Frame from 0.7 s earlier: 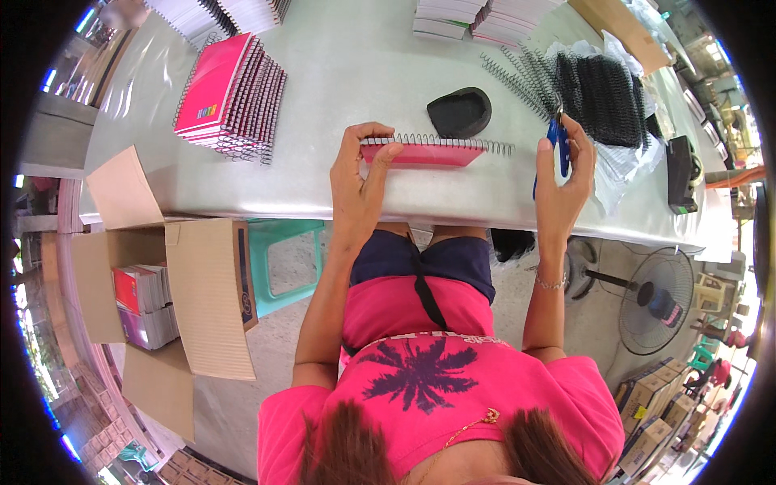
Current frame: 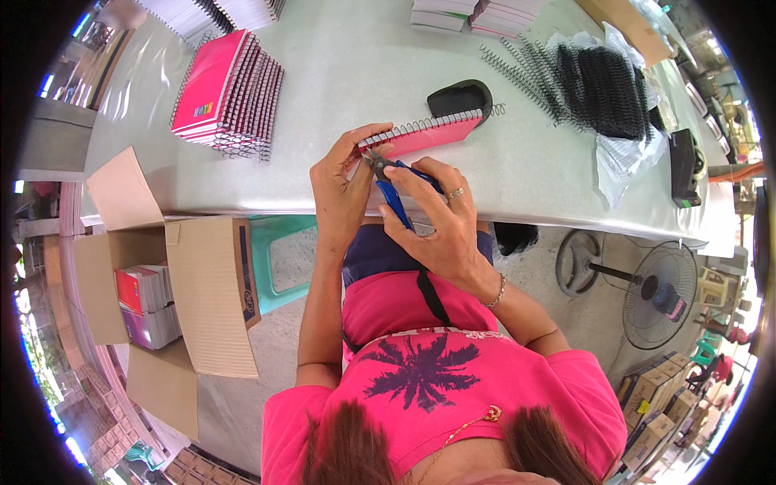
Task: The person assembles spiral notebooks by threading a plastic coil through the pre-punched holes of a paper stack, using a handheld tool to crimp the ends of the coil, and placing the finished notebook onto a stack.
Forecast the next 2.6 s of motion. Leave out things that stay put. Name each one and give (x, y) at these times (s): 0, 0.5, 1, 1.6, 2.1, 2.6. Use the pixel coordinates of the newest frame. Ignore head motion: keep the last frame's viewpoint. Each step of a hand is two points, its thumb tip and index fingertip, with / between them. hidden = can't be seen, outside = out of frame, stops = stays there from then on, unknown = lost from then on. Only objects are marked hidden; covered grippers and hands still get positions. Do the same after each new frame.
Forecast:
pink spiral notebook: (422, 133) (419, 132) (275, 52) (173, 90) (213, 86) (213, 86)
blue-handled pliers with black catcher: (394, 184) (396, 208) (517, 119) (520, 116) (530, 125) (530, 125)
left hand: (376, 151)/(382, 128) (368, 155)/(378, 132) (227, 75)/(217, 54) outside/(211, 12) (276, 27)/(277, 34) (276, 11)/(279, 4)
right hand: (391, 209)/(391, 170) (389, 208)/(388, 175) (513, 132)/(517, 111) (520, 126)/(523, 111) (563, 97)/(559, 88) outside

